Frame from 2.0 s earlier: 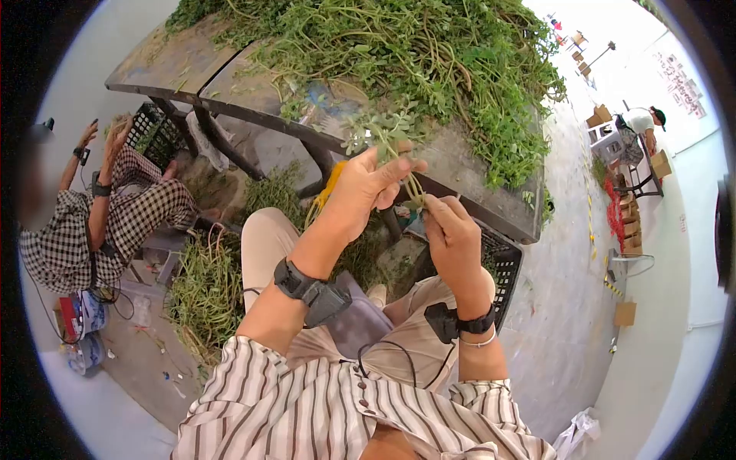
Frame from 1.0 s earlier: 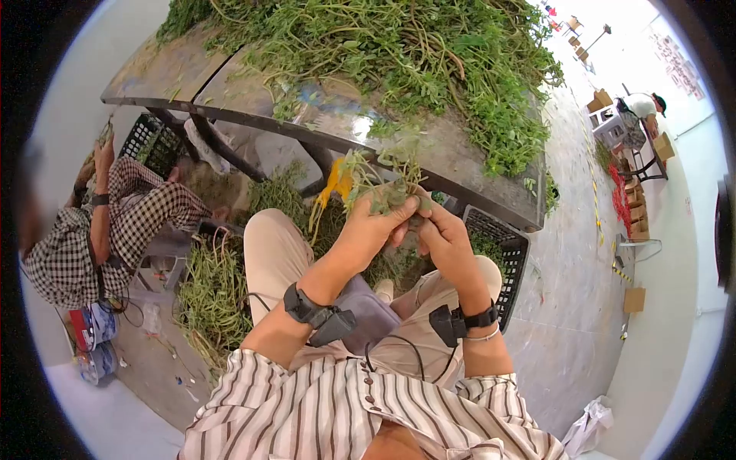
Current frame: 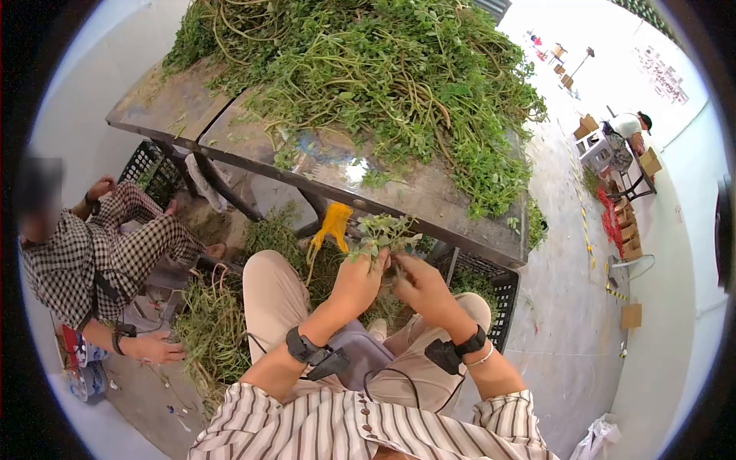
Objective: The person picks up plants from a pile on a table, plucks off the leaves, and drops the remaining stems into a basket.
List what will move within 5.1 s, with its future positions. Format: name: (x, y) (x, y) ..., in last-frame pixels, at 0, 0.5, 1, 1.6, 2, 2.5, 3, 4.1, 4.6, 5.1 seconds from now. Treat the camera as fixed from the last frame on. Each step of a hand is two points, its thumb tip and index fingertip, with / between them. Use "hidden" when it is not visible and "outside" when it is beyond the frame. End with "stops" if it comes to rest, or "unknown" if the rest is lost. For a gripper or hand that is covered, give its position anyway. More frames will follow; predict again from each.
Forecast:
small leafy sprig: (382, 236) (408, 245) (539, 269) hidden hidden hidden hidden hidden hidden hidden
long branching green plant stem: hidden hidden hidden hidden hidden (336, 74) (340, 86) (287, 17) (330, 66) (312, 52)
left hand: (386, 256)/(382, 255) (396, 285)/(395, 272) (416, 283)/(413, 262) (357, 181)/(357, 159) (308, 70)/(303, 49) (313, 71)/(312, 64) (307, 99)/(309, 89) (269, 40)/(270, 38) (301, 80)/(311, 69) (300, 61)/(297, 44)
right hand: (394, 282)/(394, 262) (398, 270)/(398, 258) (531, 278)/(530, 270) (523, 274)/(521, 267) (485, 226)/(483, 221) (486, 223)/(485, 219) (485, 225)/(484, 219) (487, 232)/(486, 227) (485, 227)/(483, 222) (487, 224)/(484, 220)

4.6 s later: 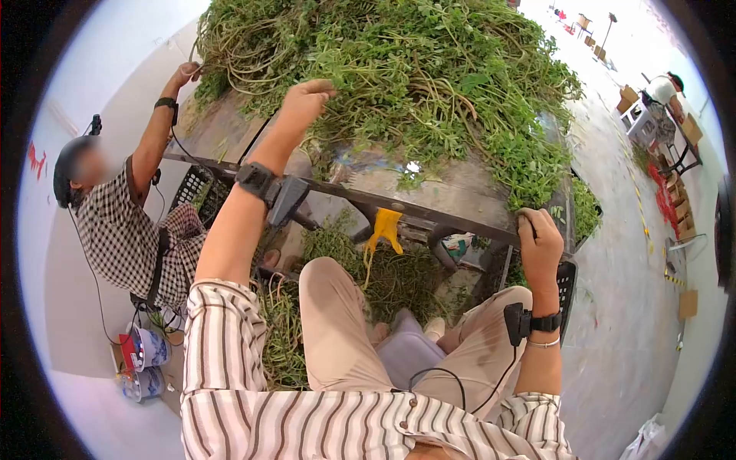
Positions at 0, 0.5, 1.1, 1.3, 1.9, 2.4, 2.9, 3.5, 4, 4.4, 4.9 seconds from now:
long branching green plant stem: (348, 78) (331, 67) (365, 91) (359, 91) (360, 117) (378, 115) (373, 102) (360, 103) (368, 48) (413, 32) (405, 81)
left hand: (324, 96)/(332, 84) (321, 78)/(316, 62) (334, 86)/(343, 96) (334, 99)/(343, 107) (331, 122)/(332, 116) (334, 127)/(333, 111) (343, 129)/(339, 112) (350, 139)/(346, 110) (349, 131)/(338, 102) stops
right hand: (524, 218)/(523, 213) (526, 215)/(524, 211) (525, 217)/(524, 212) (524, 217)/(522, 210) (445, 137)/(441, 126) (428, 113)/(428, 99) (420, 102)/(416, 86) (372, 106)/(377, 99) (390, 51)/(391, 56) (458, 13)/(452, 21) (448, 85)/(447, 99)

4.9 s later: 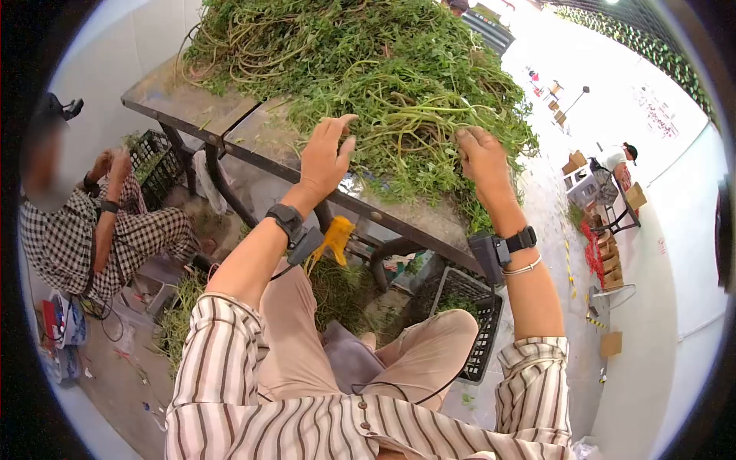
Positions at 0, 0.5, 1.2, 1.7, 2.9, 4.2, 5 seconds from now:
long branching green plant stem: (423, 115) (439, 126) (462, 137) (459, 165) (481, 199) (435, 222) (422, 228)
left hand: (353, 139)/(355, 117) (387, 142)/(385, 137) (380, 129)/(378, 105) (406, 146)/(417, 124) (368, 129)/(384, 115) (435, 243)/(438, 244) (429, 277)/(430, 272)
right hand: (462, 132)/(454, 142) (480, 136)/(477, 143) (501, 162)/(500, 174) (496, 198)/(494, 197) (520, 238)/(517, 240) (451, 268)/(447, 263) (438, 273)/(429, 268)

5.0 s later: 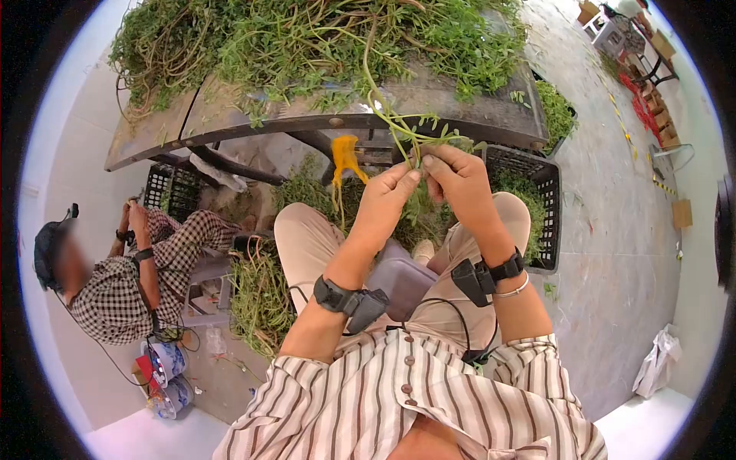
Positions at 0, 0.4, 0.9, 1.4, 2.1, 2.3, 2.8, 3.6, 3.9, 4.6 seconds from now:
long branching green plant stem: (389, 115) (383, 116) (372, 128) (366, 140) (379, 139) (379, 144) (382, 157) (385, 145) stops
bunch of leafy tips: hidden hidden hidden hidden hidden hidden hidden (380, 188) (398, 193) (394, 204)
left hand: (419, 171)/(425, 164) (410, 176)/(419, 177) (401, 177)/(408, 169) (403, 188)/(412, 184) (405, 206)/(414, 198) (404, 206)/(409, 200) (413, 222)/(411, 220) (394, 165)/(392, 166) (414, 156)/(412, 170) (388, 173)/(399, 176)
right hand: (429, 162)/(418, 159) (453, 159)/(459, 125) (420, 183)/(412, 177) (408, 202)/(409, 200) (397, 151)/(384, 159) (398, 153)/(387, 164) (402, 159)/(407, 170) (408, 164)/(413, 170) (414, 167)/(413, 160) (409, 164)/(412, 163)

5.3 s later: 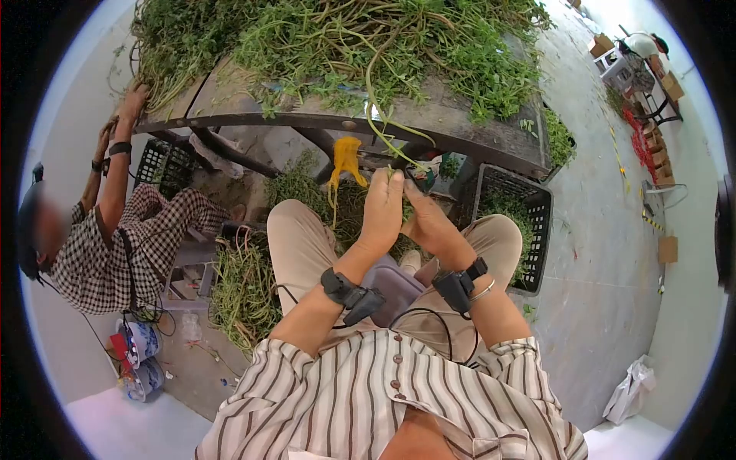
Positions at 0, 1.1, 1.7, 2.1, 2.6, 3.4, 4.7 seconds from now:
long branching green plant stem: (375, 121) (375, 121) (407, 65) (424, 42) (410, 74) (405, 145) hidden
bunch of leafy tips: (405, 207) (545, 219) hidden hidden hidden hidden hidden
left hand: (397, 172)/(400, 179) (360, 129)/(357, 122) (427, 110)/(421, 87) (409, 52)/(391, 22) (403, 45)/(393, 29) (331, 40)/(329, 18) (340, 59)/(341, 49)
right hand: (411, 178)/(390, 180) (558, 211)/(562, 204) (445, 73)/(431, 74) (446, 50)/(427, 58) (439, 96)/(426, 107) (432, 171)/(415, 172) (380, 38)/(381, 38)

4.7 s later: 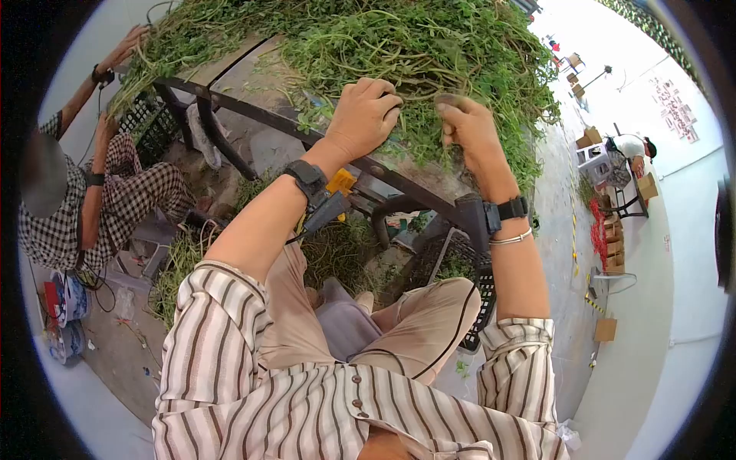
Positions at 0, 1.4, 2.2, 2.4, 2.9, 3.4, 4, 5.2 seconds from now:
thin yellow-green stem with leafy tip: (425, 101) (474, 237) (455, 234) (462, 233) (464, 238) (449, 238) (470, 235) (478, 245)
left hand: (395, 109)/(399, 98) (444, 237)/(449, 228) (425, 231)/(423, 234) (430, 235)/(426, 240) (421, 250)/(426, 241) (409, 233)/(413, 240) (433, 268)/(430, 251) (368, 206)/(375, 213)
right hand: (440, 107)/(436, 104) (481, 233)/(461, 257) (454, 237)/(444, 241) (462, 236)/(450, 240) (467, 237)/(454, 243) (453, 241)/(441, 246) (471, 236)/(456, 243) (477, 244)/(462, 240)

